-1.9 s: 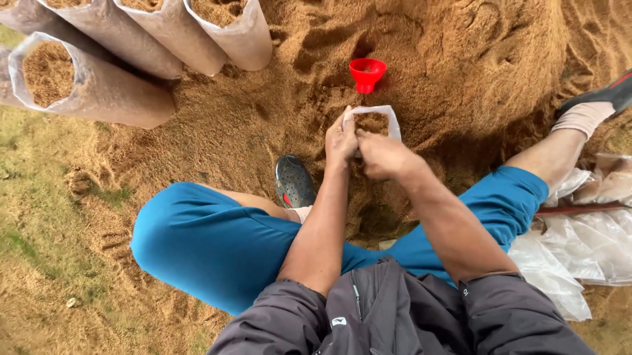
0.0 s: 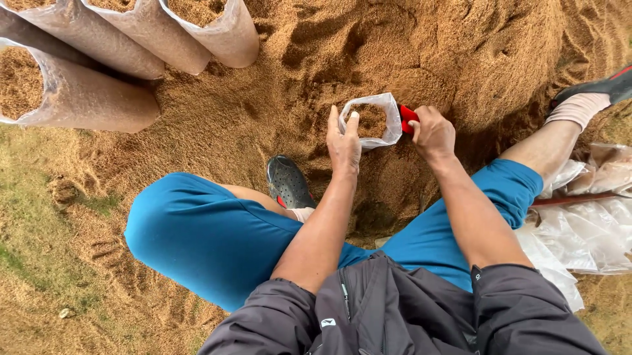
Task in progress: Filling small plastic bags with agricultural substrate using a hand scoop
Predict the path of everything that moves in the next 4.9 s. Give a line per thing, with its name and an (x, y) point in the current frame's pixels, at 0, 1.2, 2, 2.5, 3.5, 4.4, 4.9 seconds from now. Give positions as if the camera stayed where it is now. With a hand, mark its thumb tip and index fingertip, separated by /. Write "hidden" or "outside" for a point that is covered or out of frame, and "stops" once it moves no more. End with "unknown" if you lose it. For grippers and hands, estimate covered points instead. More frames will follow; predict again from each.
red plastic funnel-shaped scoop: (407, 118) (379, 134) (418, 126) stops
left hand: (352, 114)/(333, 109) (325, 112)/(345, 99) (352, 117)/(342, 105) (352, 116)/(350, 102) (353, 118)/(354, 107) (353, 119)/(350, 106) (349, 114)/(346, 102)
right hand: (410, 119)/(416, 116) (380, 113)/(386, 120) (437, 113)/(432, 126) (371, 158)/(367, 128) (375, 156)/(366, 119) (372, 149)/(362, 112) (378, 156)/(370, 132)

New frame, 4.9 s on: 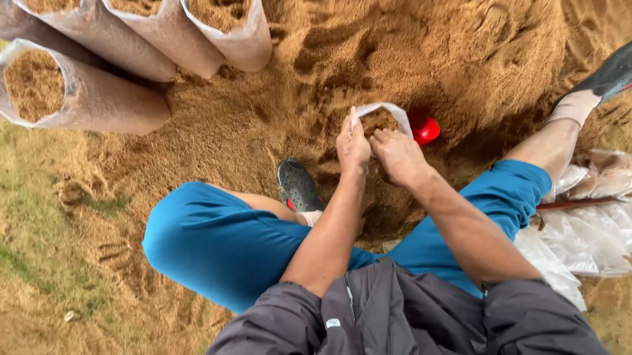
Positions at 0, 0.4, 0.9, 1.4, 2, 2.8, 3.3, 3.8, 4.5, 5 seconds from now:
red plastic funnel-shaped scoop: (426, 130) (426, 130) (426, 130) (426, 130) (426, 130) (426, 130) (414, 138) (405, 144) (397, 111) (414, 107)
translucent plastic bag of substrate: (381, 123) (381, 122) (382, 124) (379, 127) (377, 121) (369, 118) (356, 125) (354, 125) (364, 125) (366, 124)
left hand: (354, 124)/(350, 112) (356, 126)/(353, 112) (358, 118)/(354, 105) (352, 122)/(351, 111) (353, 121)/(348, 113) (342, 123)/(338, 117) (327, 126)/(325, 117) (324, 127)/(319, 117) (338, 118)/(328, 106) (342, 113)/(331, 103)
right hand: (381, 165)/(372, 141) (371, 156)/(363, 130) (388, 150)/(386, 153) (371, 160)/(366, 139) (371, 161)/(367, 121) (368, 132)/(362, 117) (396, 119)/(399, 111) (414, 149)/(417, 142) (403, 120)/(405, 111) (421, 116)/(423, 116)

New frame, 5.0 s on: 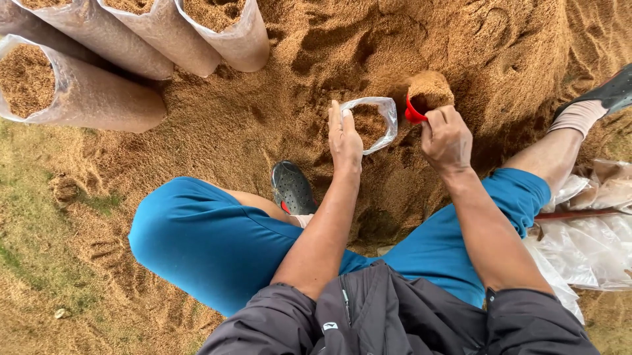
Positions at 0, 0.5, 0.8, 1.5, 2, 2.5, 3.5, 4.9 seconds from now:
red plastic funnel-shaped scoop: (419, 108) (392, 143) (373, 140) (416, 102) (410, 125) stops
left hand: (344, 113)/(334, 102) (333, 109)/(339, 103) (325, 109)/(338, 101) (344, 111)/(333, 113) stops
right hand: (426, 117)/(428, 118) (404, 150)/(398, 134) (380, 127)/(376, 125) (444, 90)/(432, 101) (374, 159)/(380, 123) (362, 137)/(351, 118) (361, 142)/(360, 139) (358, 147)/(355, 125)

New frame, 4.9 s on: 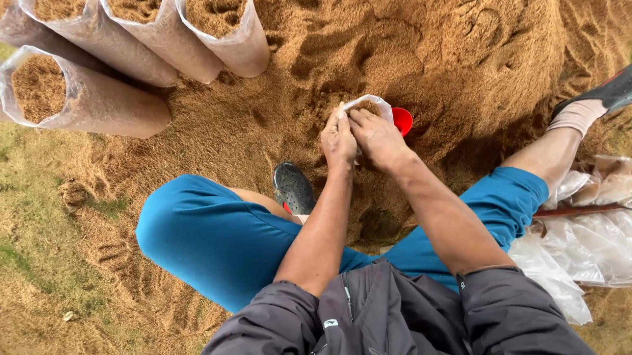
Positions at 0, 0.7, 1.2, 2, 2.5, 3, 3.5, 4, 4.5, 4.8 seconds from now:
red plastic funnel-shaped scoop: (401, 121) (401, 121) (401, 121) (401, 121) (401, 121) (399, 129) (395, 132) (403, 112) (415, 110) (410, 132)
translucent plastic bag of substrate: (366, 114) (372, 123) (371, 126) (363, 125) (360, 120) (351, 134) (352, 134) (361, 130) (366, 129) (369, 128)
left hand: (340, 118)/(341, 108) (347, 116)/(349, 109) (344, 118)/(343, 111) (342, 124)/(336, 116) (333, 122)/(332, 112) (319, 127)/(321, 119) (321, 126)/(323, 118) (330, 121)/(329, 113) (347, 116)/(340, 111) (347, 113)/(341, 108)
right hand: (355, 149)/(351, 128) (365, 168)/(356, 133) (373, 140)/(375, 140) (373, 143)/(368, 137) (366, 147)/(349, 132) (400, 153)/(398, 137) (406, 140)/(406, 127) (409, 118)/(412, 111) (421, 119)/(424, 122) (418, 143)/(422, 141)

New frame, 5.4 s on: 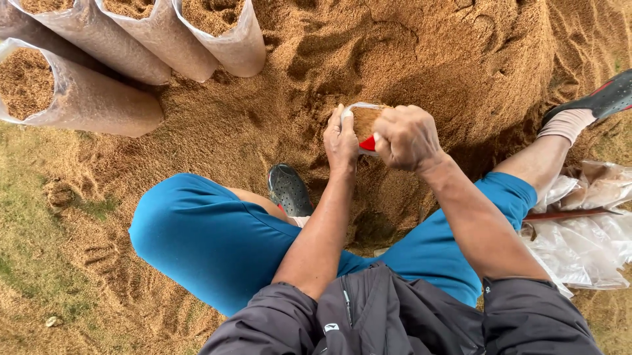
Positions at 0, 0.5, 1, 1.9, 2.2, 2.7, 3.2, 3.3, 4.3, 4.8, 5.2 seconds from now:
red plastic funnel-shaped scoop: (369, 143) (395, 126) (406, 120) (404, 127) stops
left hand: (348, 115)/(341, 106) (346, 114)/(339, 106) (343, 117)/(333, 108) (338, 117)/(339, 107) (338, 116)/(331, 110) (342, 119)/(343, 111) (345, 124)/(330, 118) (345, 125)/(329, 118) (339, 119)/(330, 114) (333, 119)/(335, 112) (330, 118)/(338, 116)
right hand: (381, 133)/(385, 137) (410, 102)/(401, 108) (427, 116)/(418, 124) (357, 140)/(350, 125) (365, 139)/(356, 127) (364, 145)/(352, 130) (377, 139)/(364, 130) (377, 132)/(378, 136) (369, 136)/(368, 137) (358, 153)/(349, 118) (358, 146)/(357, 146)

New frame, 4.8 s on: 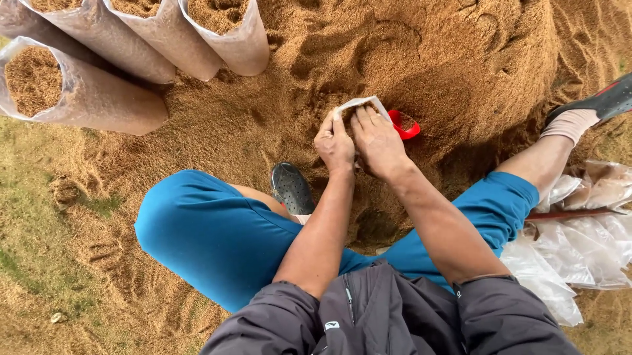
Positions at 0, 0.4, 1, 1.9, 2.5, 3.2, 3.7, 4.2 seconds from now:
red plastic funnel-shaped scoop: (404, 125) (404, 125) (404, 125) (404, 125) (397, 112) (398, 106) (415, 117) (369, 147)
translucent plastic bag of substrate: (361, 116) (359, 119) (356, 126) (350, 126) (348, 133) (356, 129) (362, 128) (364, 126)
left hand: (337, 117)/(339, 110) (334, 116)/(341, 114) (335, 120)/(335, 118) (326, 117)/(330, 109) (315, 121)/(321, 114) (325, 116)/(329, 108) (339, 112)/(339, 101) (341, 113)/(344, 101)
right hand: (362, 151)/(352, 116) (362, 144)/(361, 144) (360, 140)/(356, 132) (361, 145)/(358, 124) (397, 123)/(403, 116) (400, 111)/(406, 110) (420, 131)/(427, 125) (374, 140)/(376, 132)

